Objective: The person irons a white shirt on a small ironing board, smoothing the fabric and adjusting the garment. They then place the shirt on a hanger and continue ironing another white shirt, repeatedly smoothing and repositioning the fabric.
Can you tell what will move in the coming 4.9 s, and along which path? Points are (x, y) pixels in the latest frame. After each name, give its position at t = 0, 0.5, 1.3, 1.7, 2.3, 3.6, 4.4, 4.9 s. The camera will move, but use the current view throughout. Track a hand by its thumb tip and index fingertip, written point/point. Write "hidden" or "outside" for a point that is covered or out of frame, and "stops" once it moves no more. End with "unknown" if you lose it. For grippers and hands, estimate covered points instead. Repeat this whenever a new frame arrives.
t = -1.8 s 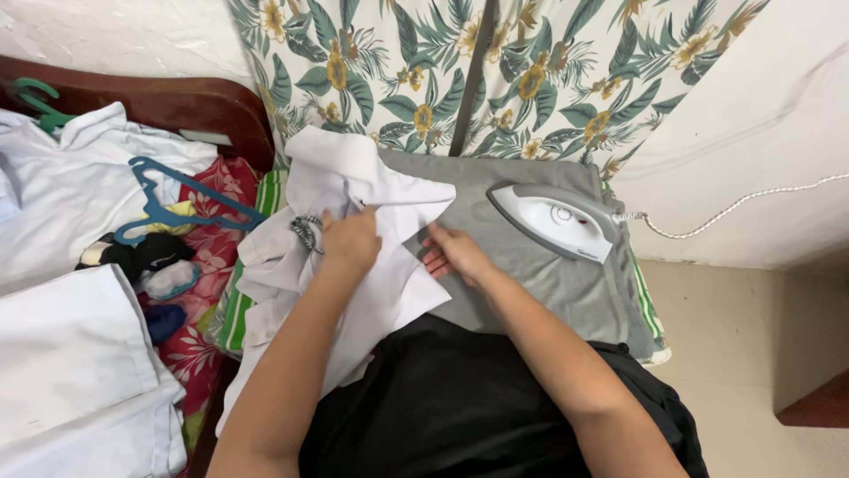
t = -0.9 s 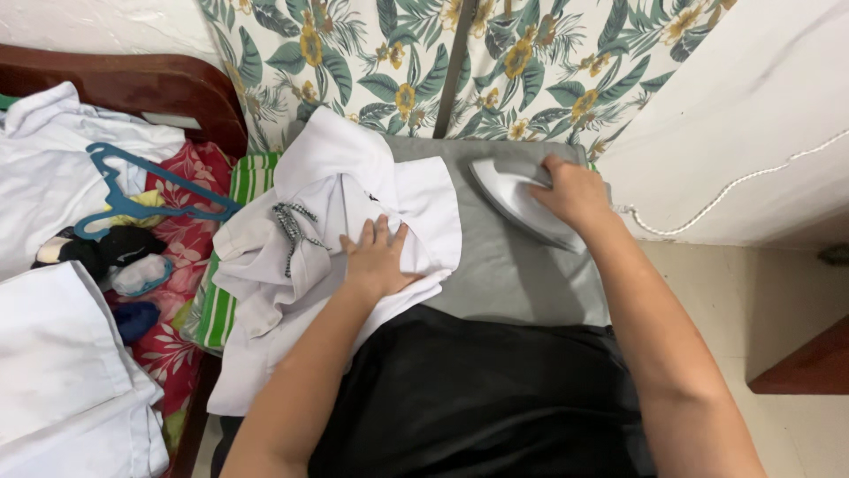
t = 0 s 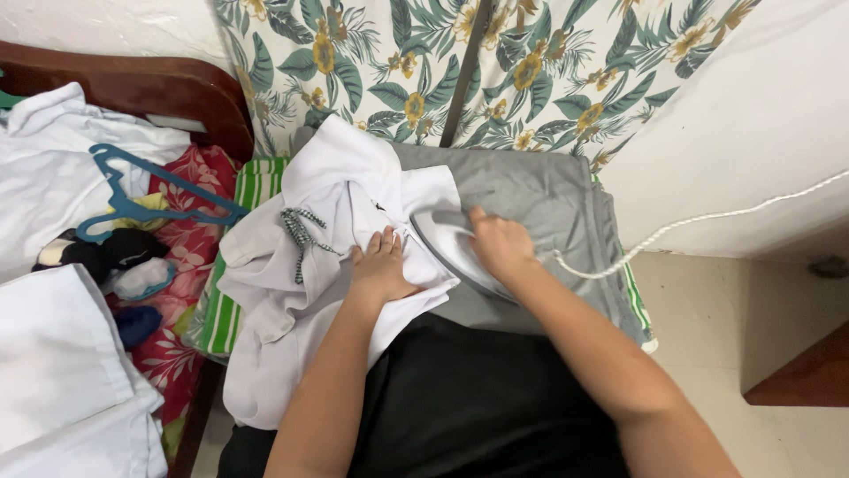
white collared shirt with striped ribbon: (338, 259) (338, 259) (338, 259) (340, 244) (384, 227) (382, 74) (399, 201) (393, 220)
white and gray electric iron: (467, 250) (473, 249) (547, 237) stops
left hand: (428, 294)/(395, 235) (430, 291)/(394, 234) (446, 276)/(410, 238) (431, 192)/(411, 193) (230, 86)/(399, 61) outside (390, 107)/(379, 93) (355, 301)/(336, 283)
right hand: (474, 236)/(481, 221) (480, 237)/(490, 219) (548, 216)/(563, 201) (491, 224)/(497, 203) (488, 142)/(475, 128) (642, 18)/(677, 11) (517, 158)/(520, 133) (429, 313)/(418, 285)

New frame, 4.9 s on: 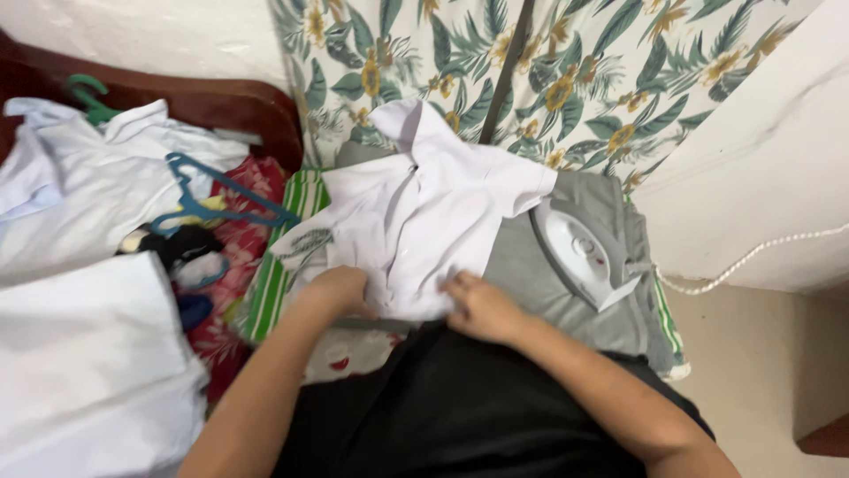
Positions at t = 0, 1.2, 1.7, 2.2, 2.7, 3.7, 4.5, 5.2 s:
white collared shirt with striped ribbon: (422, 223) (475, 143) (379, 67) (144, 144) (366, 220) (404, 238) (398, 228) (398, 228)
white and gray electric iron: (584, 252) (584, 252) (584, 252) (584, 252) (584, 252) (585, 218) (492, 270) (452, 263)
left hand: (382, 299)/(365, 281) outside unknown
right hand: (452, 316)/(443, 288) outside (614, 10)/outside (439, 206)/(439, 213) (495, 288)/(498, 298) (584, 214)/(601, 189) (496, 268)/(499, 250) (451, 260)/(453, 240)

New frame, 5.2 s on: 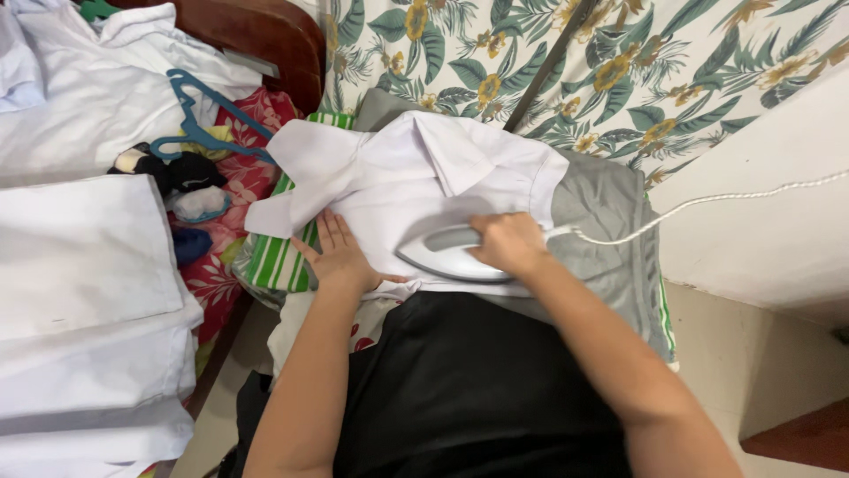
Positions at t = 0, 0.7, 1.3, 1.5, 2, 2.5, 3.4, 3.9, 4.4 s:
white collared shirt with striped ribbon: (414, 206) (414, 206) (414, 206) (414, 206) (414, 206) (431, 217) (409, 206) (408, 193) (408, 193)
white and gray electric iron: (464, 252) (471, 247) (486, 257) (509, 269) (533, 261) (592, 245) (474, 205) (453, 201) (511, 194)
left hand: (410, 287)/(333, 216) (410, 289)/(330, 221) (410, 286)/(331, 220) (410, 286)/(331, 219) (407, 285)/(332, 216) (419, 163)/(425, 147) (348, 156)/(334, 162) (341, 149)/(331, 159) (342, 150)/(333, 158)
right hand: (465, 248)/(470, 228) (472, 241)/(480, 224) (486, 250)/(495, 232) (515, 263)/(518, 247) (533, 258)/(544, 239) (599, 238)/(618, 225) (475, 203)/(484, 184) (459, 194)/(464, 176) (506, 186)/(522, 172)

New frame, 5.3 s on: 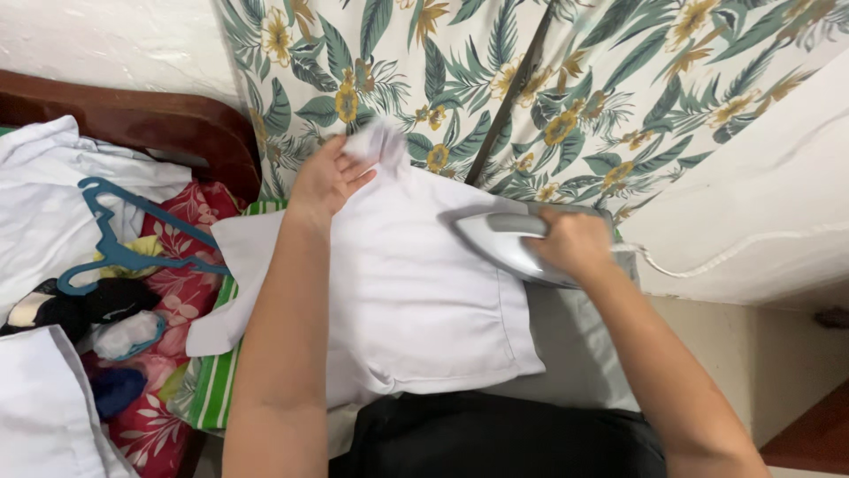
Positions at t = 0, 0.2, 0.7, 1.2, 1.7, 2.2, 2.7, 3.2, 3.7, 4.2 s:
white collared shirt with striped ribbon: (398, 279) (392, 279) (388, 276) (393, 282) (393, 282) (393, 282) (393, 282) (393, 282) (378, 279) (429, 297)
white and gray electric iron: (524, 242) (473, 237) (462, 233) (468, 226) (495, 193) (514, 306) (532, 284) (582, 280) stops
left hand: (341, 141)/(353, 141) (344, 136)/(359, 137) (356, 146)/(363, 141) (341, 229)/(331, 196) (337, 229)/(328, 196) (365, 282)/(326, 249) (360, 282)/(318, 247) (306, 294)/(278, 289) (269, 324)/(260, 331) (300, 276)/(228, 228)
right hand: (526, 244)/(538, 220) (476, 234)/(482, 212) (464, 230)/(469, 208) (468, 215)/(481, 205) (504, 187)/(518, 171) (518, 298)/(530, 278) (532, 268)/(550, 258) (579, 261)/(602, 254) (312, 376)/(315, 319) (534, 275)/(517, 270)

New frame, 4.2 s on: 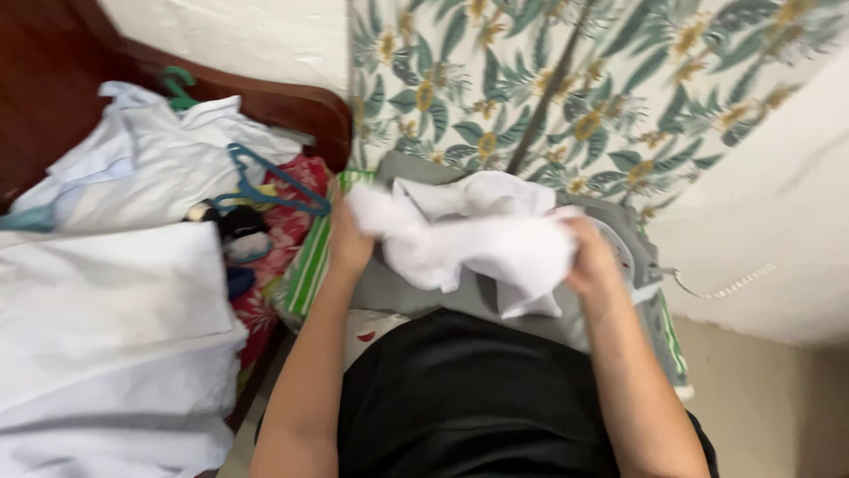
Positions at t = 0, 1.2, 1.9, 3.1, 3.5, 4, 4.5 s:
white collared shirt with striped ribbon: (471, 239) (488, 243) (514, 245) (525, 237) (496, 234) (487, 199) (463, 205)
blue plastic hanger: (263, 183) (263, 183) (505, 231) (542, 224) (531, 186) (569, 148) (499, 141)
left hand: (375, 220)/(332, 176) (313, 201)/(311, 189) (490, 174)/(477, 181) (477, 144)/(476, 140) (476, 129)/(499, 86) (493, 112)/(496, 91) (429, 122)/(426, 96)
right hand: (559, 230)/(546, 228) (488, 220)/(487, 209) (539, 252)/(505, 261) (558, 240)/(555, 247) (544, 207)/(542, 214) (648, 188)/(649, 172) (592, 192)/(581, 180)

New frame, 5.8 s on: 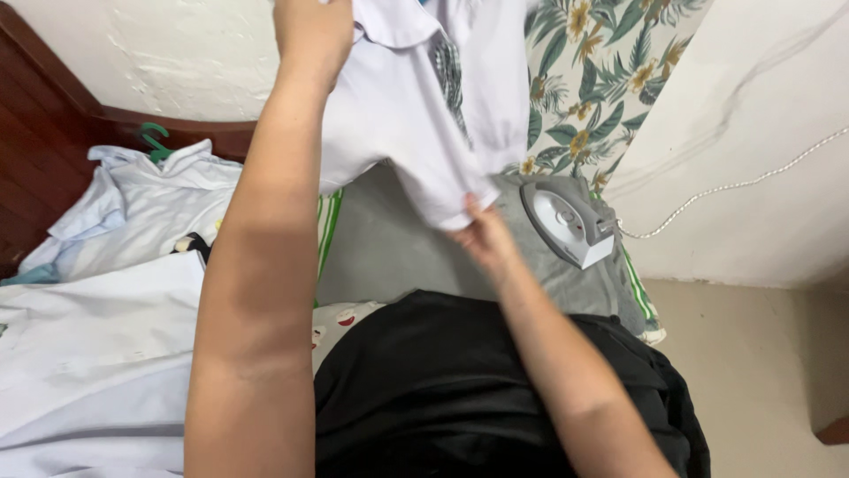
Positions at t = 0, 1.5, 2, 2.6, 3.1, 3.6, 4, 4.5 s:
white collared shirt with striped ribbon: (422, 106) (435, 225) (432, 223) (432, 223) (426, 224) (430, 225) (423, 225) (423, 225)
white and gray electric iron: (568, 219) (568, 219) (568, 219) (567, 207) (497, 232) (499, 238) (497, 223) (510, 248)
left hand: outside (459, 236)/(460, 228) (463, 229)/(454, 217) (410, 257)/(393, 245) (411, 260)/(401, 256) (395, 261)/(393, 253) (397, 260)/(398, 256) (408, 257)/(401, 252)
right hand: (468, 196)/(463, 185) (529, 247)/(521, 232) (528, 237)/(537, 215) (580, 206)/(588, 191) (514, 229)/(521, 217) (512, 236)/(519, 220) (515, 223)/(522, 212) (526, 242)/(525, 227)

